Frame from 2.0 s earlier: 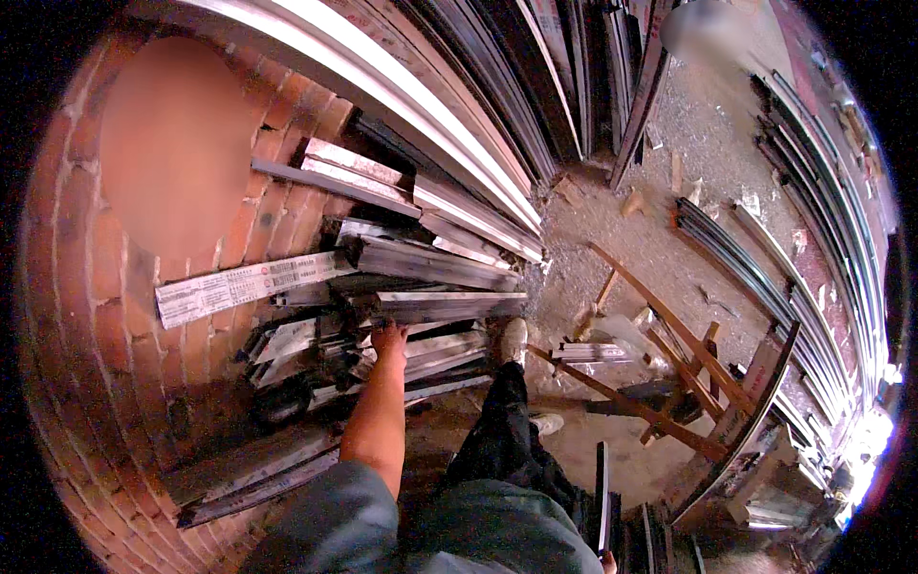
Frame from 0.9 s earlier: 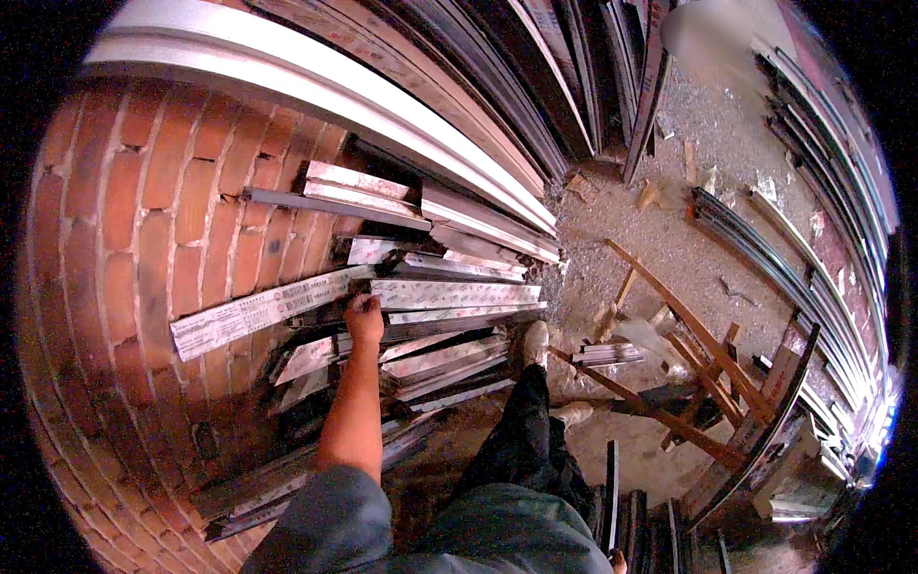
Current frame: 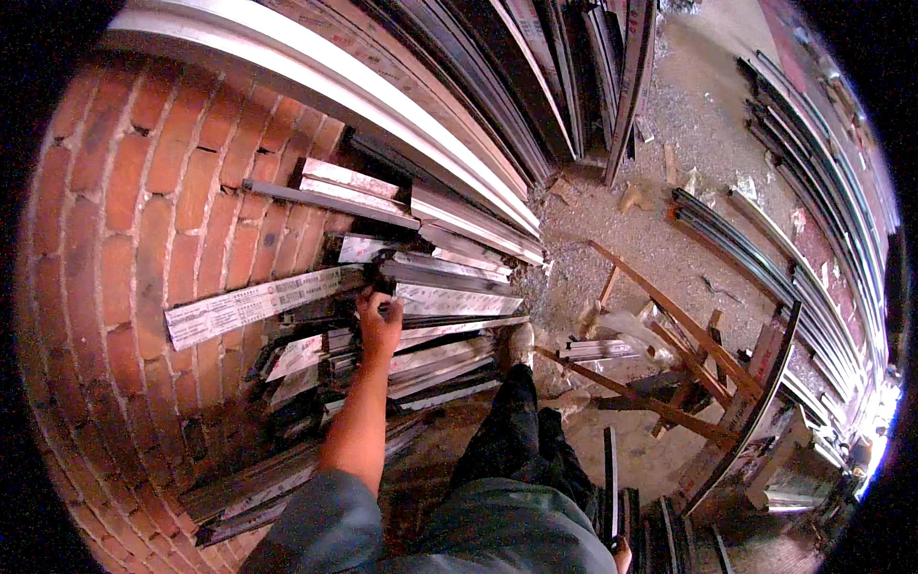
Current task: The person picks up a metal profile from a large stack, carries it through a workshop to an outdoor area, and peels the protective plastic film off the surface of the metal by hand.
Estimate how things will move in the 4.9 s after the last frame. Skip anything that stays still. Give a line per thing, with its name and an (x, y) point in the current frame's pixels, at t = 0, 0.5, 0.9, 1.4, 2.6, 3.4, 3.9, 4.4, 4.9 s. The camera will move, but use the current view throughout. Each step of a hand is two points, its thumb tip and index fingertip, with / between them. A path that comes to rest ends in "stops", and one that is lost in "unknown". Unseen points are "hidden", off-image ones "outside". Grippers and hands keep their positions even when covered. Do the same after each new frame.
wide metal profile with printed film: (450, 298) (480, 314) (499, 336) (450, 518) outside (718, 562) outside (747, 568) (754, 549)
narrow dark metal profile: (611, 488) (600, 499) (597, 494) (593, 479) outside (743, 557) (746, 568) (762, 555) (764, 541)
left hand: (400, 304)/(390, 304) (454, 338)/(415, 309) (482, 355)/(446, 317) outside/(153, 512) outside (734, 565)/(732, 546) outside/(736, 564) outside/(748, 564) (755, 563)/(753, 546)
right hand: (613, 542)/(610, 538) (586, 554)/(599, 548) (581, 546)/(592, 544) (572, 524)/(582, 518) outside outside outside outside outside

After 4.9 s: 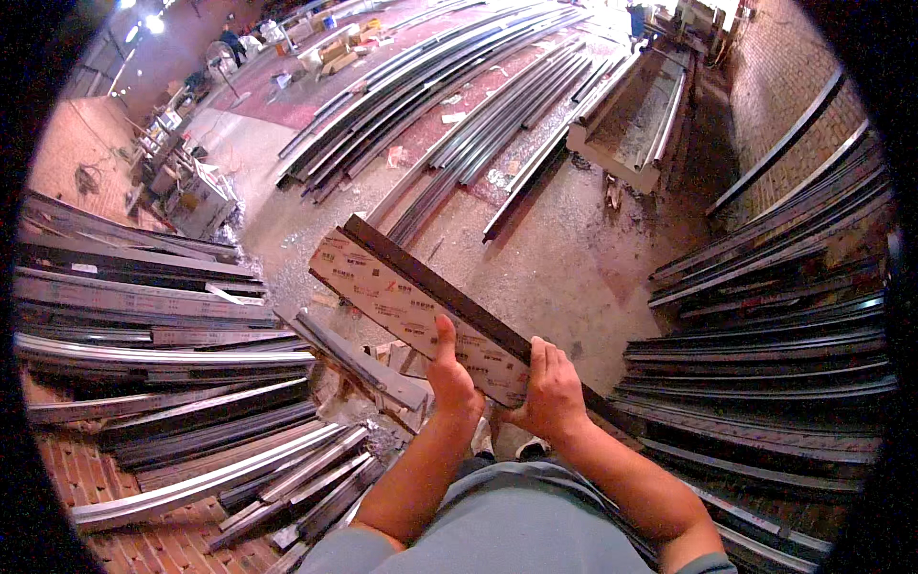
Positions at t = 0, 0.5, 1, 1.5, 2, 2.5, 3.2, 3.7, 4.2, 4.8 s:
wide metal profile with printed film: (427, 324) (433, 317) (457, 326) (485, 345) (482, 343) (478, 296) (440, 313) (469, 314) (570, 350) (612, 291)
narrow dark metal profile: (448, 294) (461, 292) (503, 294) (539, 317) (535, 313) (538, 276) (465, 277) (488, 291) (578, 321) (612, 268)
left hand: (438, 318)/(452, 311) (459, 327)/(454, 315) (508, 361)/(492, 335) (526, 391)/(506, 349) (527, 395)/(508, 354) (522, 357)/(499, 324) (463, 317)/(448, 298) (435, 289)/(431, 276) (486, 295)/(495, 291) (523, 242)/(537, 250)
right hand: (506, 408)/(536, 338) (521, 395)/(543, 344) (554, 374)/(545, 335) (570, 398)/(565, 365) (559, 403)/(558, 376) (554, 384)/(550, 348) (576, 402)/(573, 381) (635, 395)/(643, 376) (647, 424)/(634, 422) (670, 321)/(658, 325)

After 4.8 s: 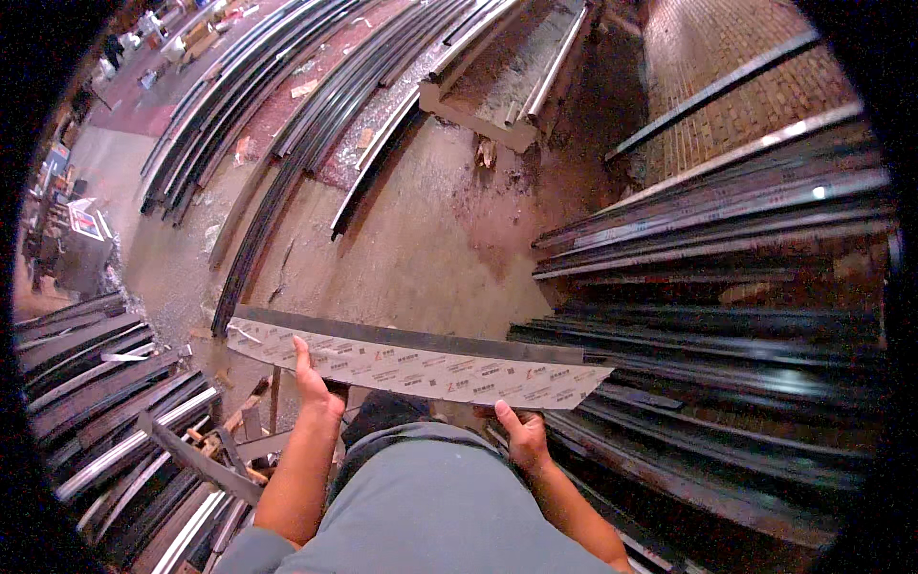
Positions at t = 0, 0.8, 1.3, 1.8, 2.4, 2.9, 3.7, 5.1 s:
wide metal profile with printed film: (416, 373) (301, 199) (174, 208) (136, 253) (121, 221) (130, 153) (209, 22) outside
narrow dark metal profile: (416, 340) (293, 179) (167, 192) (133, 237) (129, 207) (143, 141) (217, 19) hidden
left hand: (294, 333)/(324, 323) (236, 219)/(252, 219) (163, 198)/(158, 219) (135, 243)/(128, 261) (123, 214)/(115, 232) (136, 154)/(129, 158) (208, 17)/(210, 24) outside
right hand: (500, 403)/(487, 402) (416, 157)/(405, 173) (378, 128)/(381, 139) (360, 156)/(370, 157) (325, 148)/(334, 149) (287, 75)/(292, 77) (244, 19)/(250, 22) outside

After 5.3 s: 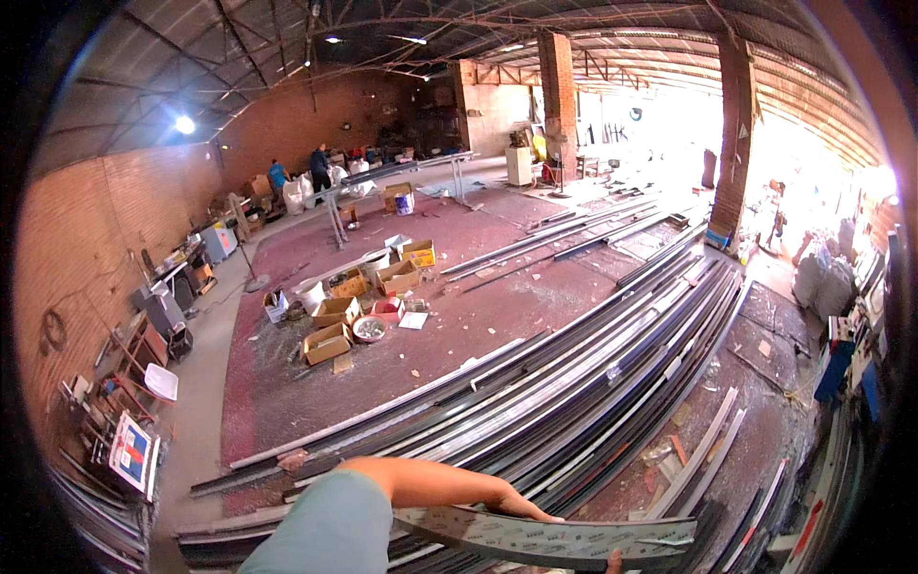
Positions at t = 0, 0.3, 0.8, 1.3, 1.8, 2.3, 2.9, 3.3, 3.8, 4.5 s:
wide metal profile with printed film: (542, 541) (635, 466) (662, 374) (700, 326) (716, 305) (737, 274) (759, 252) (768, 237) (776, 235) (780, 231)
left hand: (561, 519)/(550, 544) (648, 443)/(636, 470) (665, 357)/(654, 384) (695, 312)/(687, 334) (710, 294)/(705, 314) (732, 266)/(732, 279) (755, 245)/(752, 255) (768, 233)/(765, 241) (775, 229)/(772, 236) (777, 224)/(774, 230)
right hand: (605, 552)/(591, 544) (695, 460)/(680, 455) (729, 469)/(728, 477) (749, 419)/(748, 427) (787, 332)/(788, 337) (783, 330)/(783, 339) (803, 283)/(804, 287) (796, 292)/(795, 298) (806, 267)/(807, 272) (802, 266)/(803, 270)

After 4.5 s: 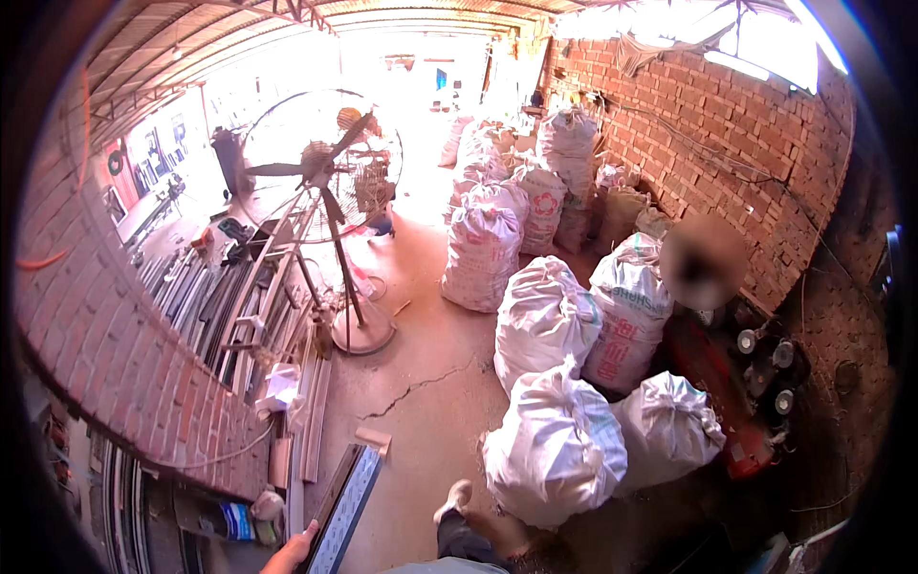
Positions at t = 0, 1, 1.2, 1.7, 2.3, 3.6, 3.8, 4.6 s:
wide metal profile with printed film: (344, 514) (377, 305) (385, 278) (395, 246) (388, 229) (373, 193) (381, 174) (389, 148)
left hand: (311, 525)/(316, 544) (370, 293)/(360, 322) (380, 264)/(371, 291) (391, 235)/(384, 259) (384, 220)/(381, 241) (368, 186)/(368, 200) (375, 168)/(375, 182) (383, 143)/(388, 152)
right hand: outside (491, 285)/(496, 286) (489, 258)/(493, 257) (478, 222)/(480, 222) (463, 208)/(466, 211) (461, 215)/(463, 220) (453, 190)/(457, 195) (453, 160)/(457, 163)

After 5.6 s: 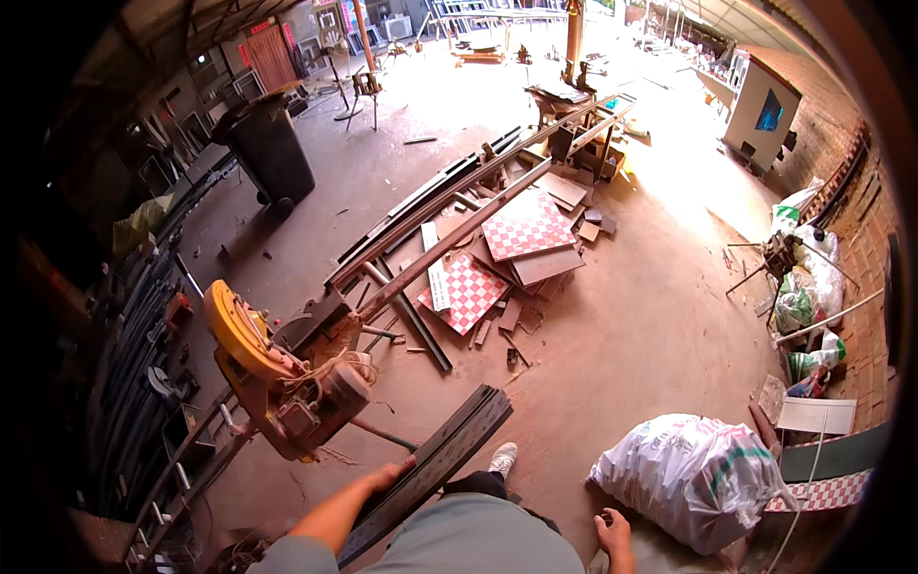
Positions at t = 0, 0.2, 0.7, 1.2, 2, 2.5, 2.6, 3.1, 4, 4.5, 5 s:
wide metal profile with printed film: (427, 474) (477, 420) (560, 327) (595, 237) (623, 231) (627, 233) (626, 229) (638, 199) (632, 184) (634, 178) (622, 187)
narrow dark metal profile: (422, 459) (471, 405) (552, 314) (586, 230) (611, 229) (628, 222) (632, 221) (649, 214) (640, 206) (640, 194) (631, 189)
left hand: (412, 459)/(415, 480) (469, 398)/(465, 425) (550, 310)/(538, 344) (577, 247)/(574, 281) (613, 239)/(612, 269) (637, 246)/(620, 260) (634, 245)/(619, 258) (642, 210)/(630, 229) (637, 193)/(630, 218) (640, 179)/(622, 204) (633, 174)/(621, 203)
right hand: (598, 519)/(606, 511) (623, 469)/(628, 461) (650, 272)/(650, 261) (625, 193)/(622, 182) (597, 178)/(596, 177) (585, 185)/(585, 183) (586, 180)/(584, 178) (603, 160)/(600, 154) (614, 162)/(614, 157) (617, 163)/(617, 157) (617, 158)/(610, 138)

